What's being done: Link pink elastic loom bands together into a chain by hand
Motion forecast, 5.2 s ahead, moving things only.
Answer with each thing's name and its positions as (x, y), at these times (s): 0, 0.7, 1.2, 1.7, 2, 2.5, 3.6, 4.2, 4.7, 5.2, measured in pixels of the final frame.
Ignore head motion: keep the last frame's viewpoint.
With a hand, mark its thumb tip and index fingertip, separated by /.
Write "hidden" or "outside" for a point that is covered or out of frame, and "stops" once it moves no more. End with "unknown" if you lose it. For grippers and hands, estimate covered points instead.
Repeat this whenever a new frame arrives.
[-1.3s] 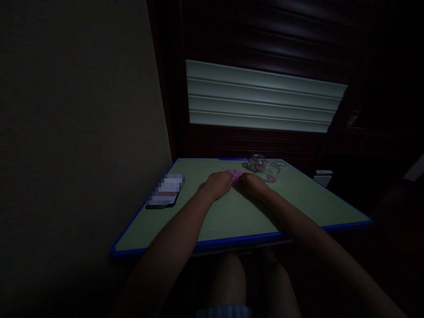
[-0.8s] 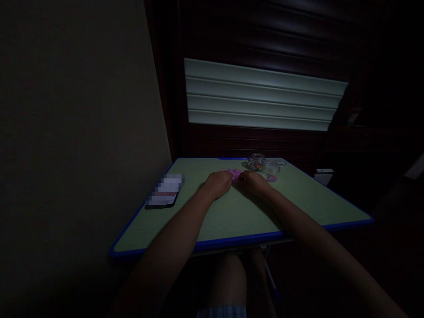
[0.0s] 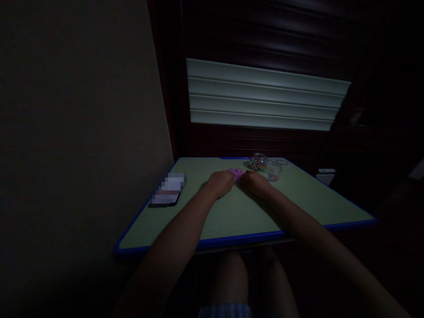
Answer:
left hand: (234, 180)/(232, 180) (236, 177)/(236, 177) (238, 173)/(238, 172) (237, 174)/(237, 174) stops
right hand: (242, 182)/(241, 183) (247, 171)/(243, 172) (244, 172)/(240, 172) (243, 174)/(239, 174) (243, 174)/(239, 173) (242, 169)/(241, 176) (241, 172)/(242, 178) (243, 171)/(242, 175) (242, 173)/(240, 176) (241, 174)/(240, 177)

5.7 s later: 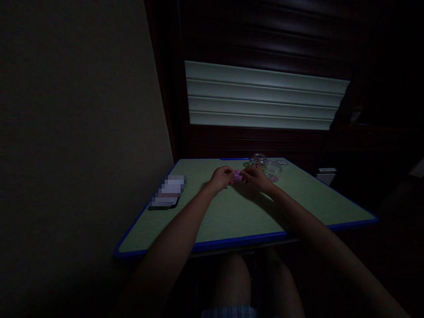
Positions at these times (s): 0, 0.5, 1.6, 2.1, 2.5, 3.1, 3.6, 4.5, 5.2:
pink loom band: (237, 172) (237, 172) (238, 173) (240, 172) (248, 168) hidden hidden hidden hidden
left hand: (237, 173)/(235, 175) (237, 174)/(236, 175) (237, 174)/(236, 174) (234, 175)/(234, 176) (235, 180)/(234, 180) stops
right hand: (240, 172)/(241, 178) (241, 172)/(242, 179) (241, 173)/(240, 176) (243, 172)/(242, 175) (251, 171)/(250, 173) (280, 164)/(280, 166) (275, 164)/(274, 166) (247, 181)/(241, 179) (240, 184)/(237, 184)

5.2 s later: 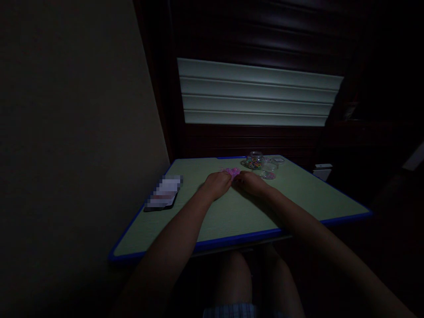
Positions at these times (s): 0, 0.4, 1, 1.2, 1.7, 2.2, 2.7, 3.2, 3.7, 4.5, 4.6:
right hand: (238, 183)/(235, 182) (238, 183)/(235, 182) (241, 181)/(239, 182) (243, 178)/(241, 179) (245, 173)/(241, 173) (243, 176)/(239, 175) (242, 176)/(239, 177) (243, 173)/(238, 170) (240, 175)/(236, 171) (240, 174)/(236, 173) (241, 174)/(237, 174)

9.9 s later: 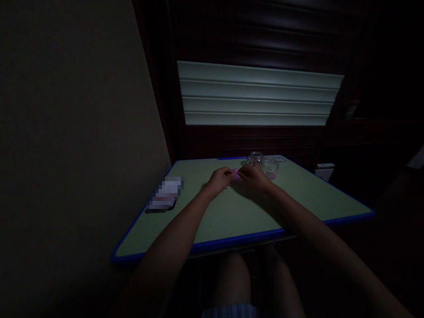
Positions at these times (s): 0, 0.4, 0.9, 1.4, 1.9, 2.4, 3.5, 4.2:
pink loom band: (236, 172) (240, 173) (260, 162) hidden hidden hidden hidden hidden
left hand: (234, 175)/(235, 175) (233, 179)/(234, 180) (232, 181)/(231, 183) stops
right hand: (239, 174)/(238, 176) (243, 175)/(241, 176) (263, 161)/(262, 162) (273, 159)/(273, 161) (272, 160)/(273, 160) (257, 164)/(255, 162) (244, 186)/(243, 186) (242, 177)/(241, 178)

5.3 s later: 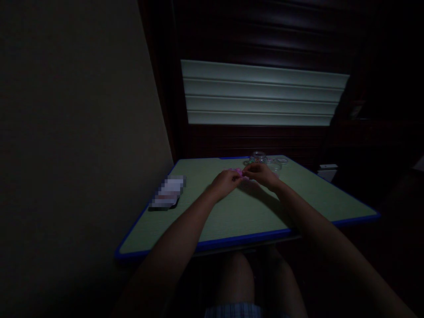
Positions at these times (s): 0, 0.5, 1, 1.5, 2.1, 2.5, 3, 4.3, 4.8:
left hand: (242, 179)/(242, 183) (239, 178)/(241, 181) (239, 179)/(240, 180) (238, 179)/(239, 181) (237, 180)/(238, 181) (239, 178)/(238, 179) (236, 172)/(236, 177) stops

